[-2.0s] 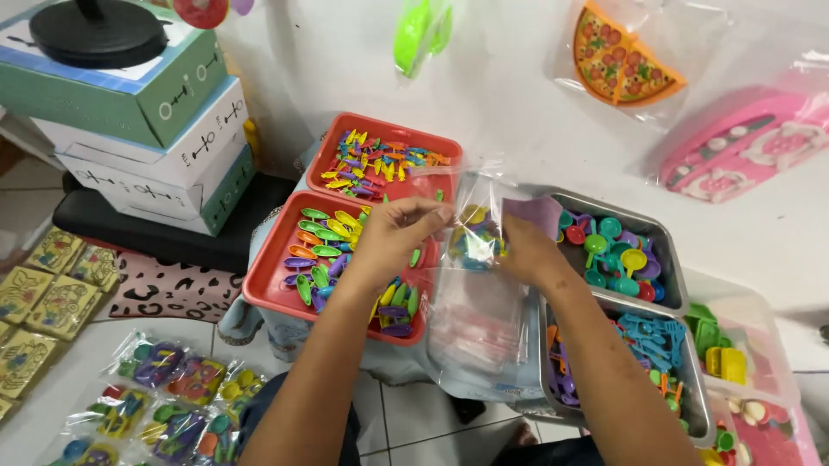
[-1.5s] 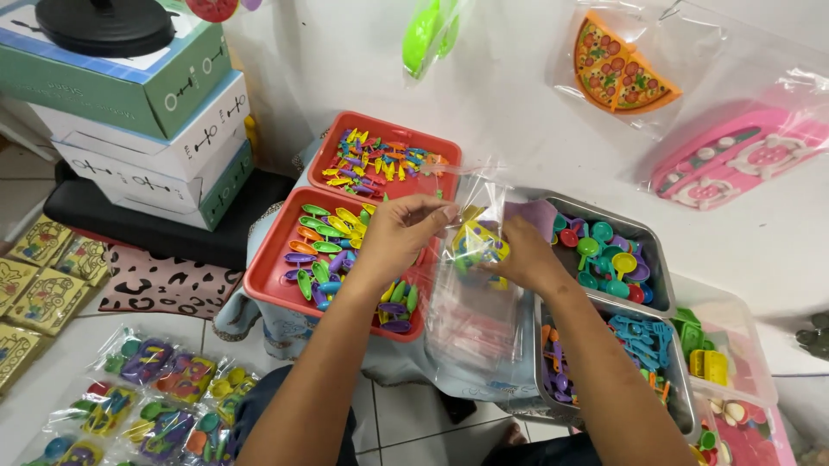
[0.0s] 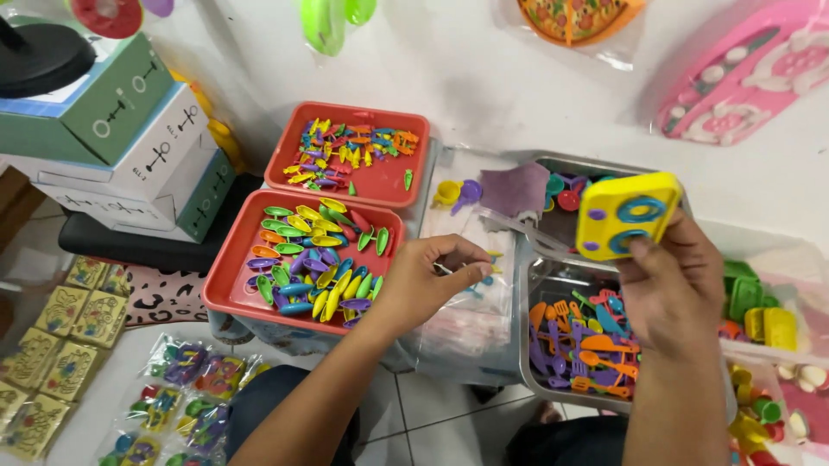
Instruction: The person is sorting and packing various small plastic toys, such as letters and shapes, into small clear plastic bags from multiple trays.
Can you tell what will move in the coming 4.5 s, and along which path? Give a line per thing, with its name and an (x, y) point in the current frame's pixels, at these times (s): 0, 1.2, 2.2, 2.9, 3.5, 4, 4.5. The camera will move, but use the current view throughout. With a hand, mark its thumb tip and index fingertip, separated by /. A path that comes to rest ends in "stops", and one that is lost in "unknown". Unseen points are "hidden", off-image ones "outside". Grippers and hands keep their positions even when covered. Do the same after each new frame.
clear plastic zip bag: (499, 265) (499, 287) (496, 281) (505, 275) (502, 272) (497, 278) (486, 279)
yellow toy stove with blue burners: (626, 216) (533, 232) (529, 248) (516, 270) (514, 277) (512, 291) (494, 268)
left hand: (484, 272)/(486, 266) (502, 284)/(501, 269) (499, 285)/(497, 271) (498, 287)/(504, 280) (500, 284)/(510, 276) (498, 286)/(514, 265) (477, 253)/(490, 231)
right hand: (638, 254)/(640, 212) (549, 256)/(571, 217) (552, 257)/(558, 216) (533, 282)/(534, 247) (514, 288)/(517, 246) (509, 294)/(499, 263) (546, 252)/(541, 242)

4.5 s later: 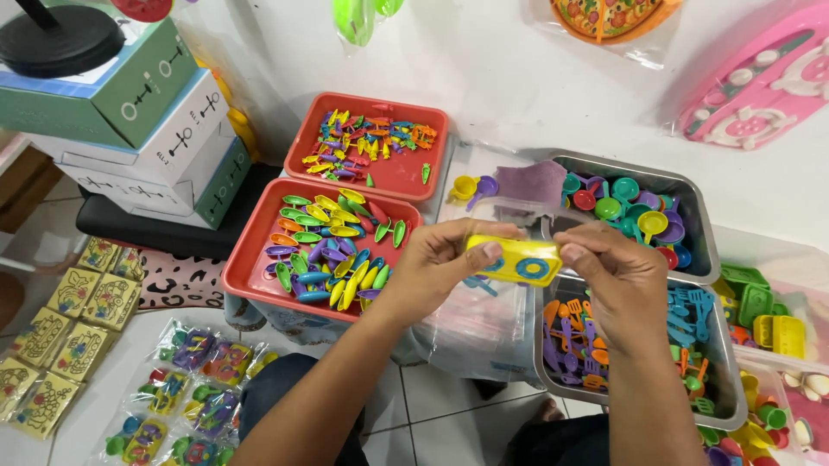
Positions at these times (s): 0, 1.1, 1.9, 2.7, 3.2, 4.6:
clear plastic zip bag: (505, 272) (495, 272) (498, 269) (520, 278) (525, 272) (537, 250)
yellow toy stove with blue burners: (514, 261) (503, 272) (497, 273) (532, 278) (529, 285) (513, 276)
left hand: (500, 245)/(513, 224) (496, 237)/(500, 222) (498, 240)/(486, 199) (512, 318)/(527, 277) (510, 322)/(522, 288) (513, 297)/(514, 277)
right hand: (565, 248)/(561, 238) (530, 275)/(537, 257) (526, 267)/(528, 256) (556, 259)/(554, 257) (561, 254)/(564, 250) (552, 273)/(556, 252)

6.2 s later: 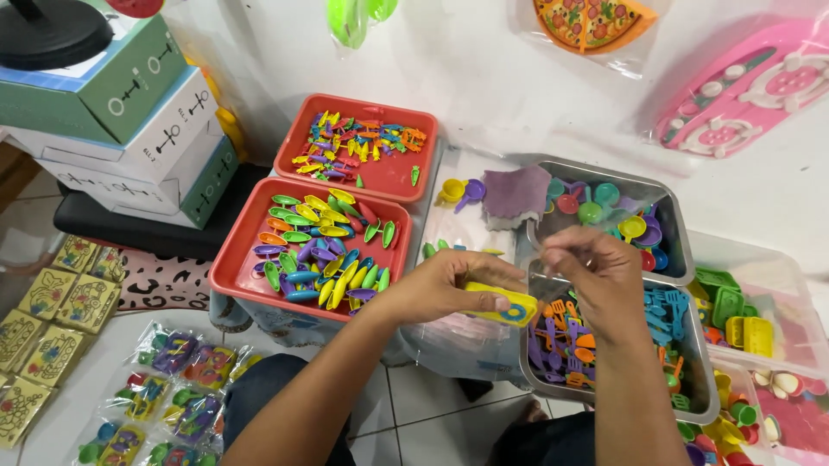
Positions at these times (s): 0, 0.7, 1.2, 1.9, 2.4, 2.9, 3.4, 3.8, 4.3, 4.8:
clear plastic zip bag: (531, 259) (499, 217) (533, 200) (526, 224) (463, 249) (451, 245) (435, 240) (448, 244) (484, 250) (488, 261)
yellow toy stove with blue burners: (500, 306) (476, 265) (501, 250) (505, 251) (461, 315) (436, 295) (418, 296) (419, 294) (465, 278) (467, 283)
bunch of blue toy utensils: (476, 267) (476, 267) (476, 267) (476, 267) (476, 267) (476, 267) (445, 272) (519, 222) (621, 256) (571, 227)
left hand: (505, 307)/(523, 274) (481, 243)/(485, 217) unknown
right hand: (547, 253)/(551, 242) (504, 260)/(505, 241) (532, 244)/(534, 229) (537, 251)/(537, 235) (482, 305)/(473, 294) (495, 267)/(490, 251) (488, 258)/(487, 249) (583, 225)/(579, 198) (629, 242)/(660, 213) (634, 236)/(674, 206)

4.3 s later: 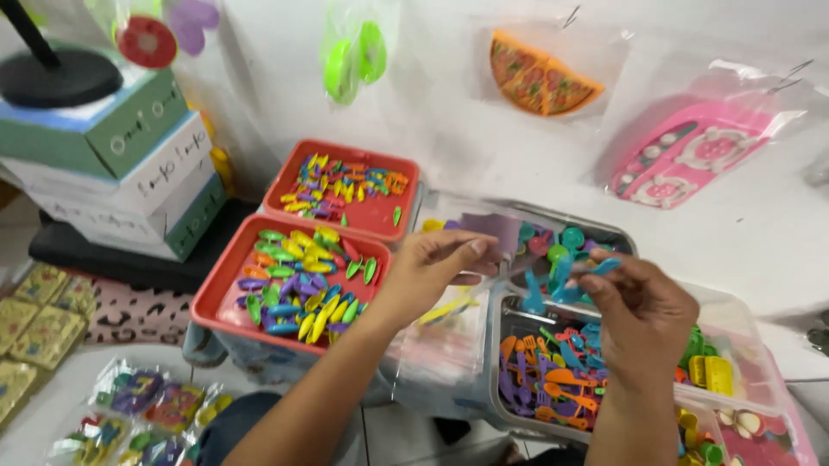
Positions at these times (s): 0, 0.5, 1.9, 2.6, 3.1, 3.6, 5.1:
clear plastic zip bag: (464, 285) (466, 294) (468, 320) (468, 319) (474, 306) (477, 305) (485, 295)
yellow toy stove with blue burners: (446, 311) (447, 314) (445, 345) stops
bunch of blue toy utensils: (563, 281) (545, 261) (508, 262) (516, 258) (475, 277) (477, 279) (471, 284)
left hand: (479, 247)/(493, 241) (481, 281)/(494, 265) (486, 308)/(497, 290) (484, 310)/(494, 282) (480, 298)/(484, 294) (482, 302)/(492, 285) (479, 297)/(483, 284)
right hand: (591, 281)/(615, 256) (593, 275)/(624, 250) (562, 276)/(579, 259) (569, 277)/(588, 265) (526, 297)/(544, 264) (520, 307)/(533, 271) (510, 315)/(529, 228)

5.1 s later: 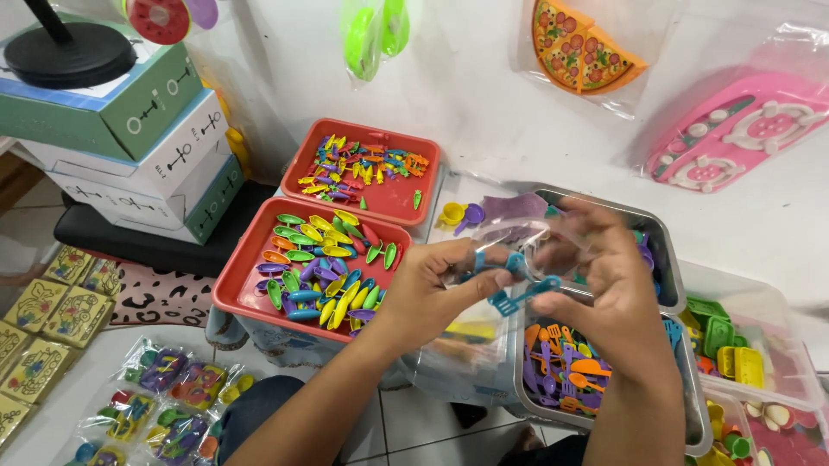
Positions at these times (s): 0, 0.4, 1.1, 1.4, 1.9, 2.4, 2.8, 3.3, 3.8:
clear plastic zip bag: (512, 282) (516, 264) (520, 276) (522, 269) (531, 256) (529, 250) (527, 262) (527, 263) (525, 251)
yellow toy stove with blue burners: (468, 333) (482, 307) (480, 328) (476, 328) (477, 325) (475, 328) (472, 331) (477, 331) (478, 323)
bunch of blue toy utensils: (513, 280) (514, 259) (522, 263) (517, 269) (514, 266) (506, 270) (505, 277) (512, 272) (492, 284)
left hand: (505, 284)/(510, 270) (497, 309)/(505, 263) (501, 315)/(511, 295) (501, 310)/(507, 297) (508, 290)/(512, 283) (502, 297)/(503, 287) (500, 302)/(500, 295) (504, 304)/(511, 287) (504, 294)/(508, 281)
right hand: (538, 303)/(560, 209) (539, 262)/(550, 244) (548, 250)/(550, 240) (550, 254)/(554, 220) (536, 255)/(538, 240) (528, 262)/(531, 237) (527, 263)/(528, 255) (542, 250)/(542, 234) (518, 280)/(517, 246)

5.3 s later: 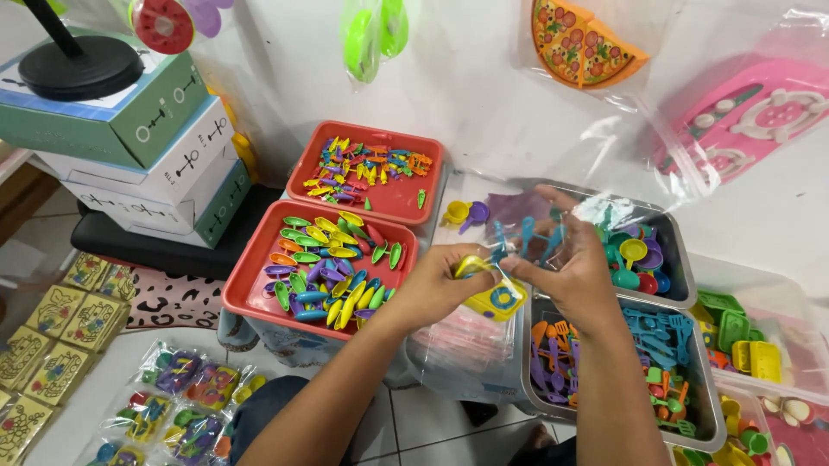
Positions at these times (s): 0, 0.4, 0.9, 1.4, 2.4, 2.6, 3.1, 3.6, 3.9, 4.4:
clear plastic zip bag: (576, 207) (584, 206) (573, 204) (582, 203) (569, 212) (569, 213) (549, 211) (560, 213) (571, 243) (530, 277)
yellow toy stove with blue burners: (491, 290) (497, 287) (501, 278) (497, 279) (495, 288) (496, 295) (487, 294) (476, 276) (462, 284) (442, 296)
bunch of blue toy utensils: (526, 242) (526, 241) (521, 240) (522, 237) (517, 268) (520, 267) (507, 240) (511, 248) (510, 272) (494, 287)
left hand: (494, 285)/(500, 272) (500, 299)/(503, 267) (495, 307)/(497, 278) (488, 303)/(492, 281) (487, 260)/(487, 246) (496, 286)/(493, 247) (491, 265)/(480, 247) (486, 264)/(481, 245) (480, 280)/(478, 260) (464, 293)/(474, 257)
right hand: (504, 263)/(536, 195) (508, 257)/(539, 197) (504, 255)/(526, 209) (527, 247)/(531, 218) (536, 241)/(545, 245) (531, 243)/(540, 251) (514, 261)/(522, 237) (662, 223)/(664, 182) (689, 240)/(696, 229) (600, 269)/(575, 268)

